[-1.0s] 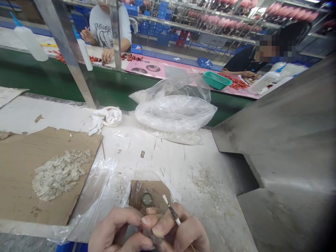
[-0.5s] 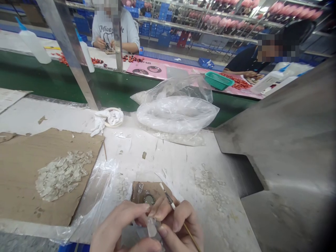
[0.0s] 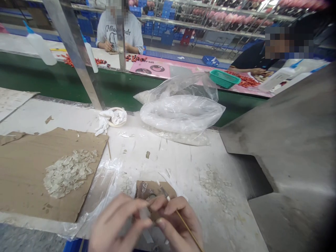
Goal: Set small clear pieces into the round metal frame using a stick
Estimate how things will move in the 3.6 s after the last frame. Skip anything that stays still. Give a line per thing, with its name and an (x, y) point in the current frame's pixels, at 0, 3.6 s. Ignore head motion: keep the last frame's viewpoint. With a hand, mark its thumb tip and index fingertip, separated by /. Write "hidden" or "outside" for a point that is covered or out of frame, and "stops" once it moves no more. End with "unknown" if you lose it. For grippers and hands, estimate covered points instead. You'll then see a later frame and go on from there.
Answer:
thin brush stick with purple end: (194, 239) (212, 228)
small clear plastic piece: (144, 213) (136, 210)
left hand: (144, 212)/(146, 207) (136, 211)/(138, 216)
right hand: (162, 219)/(168, 217) (164, 201)/(159, 207)

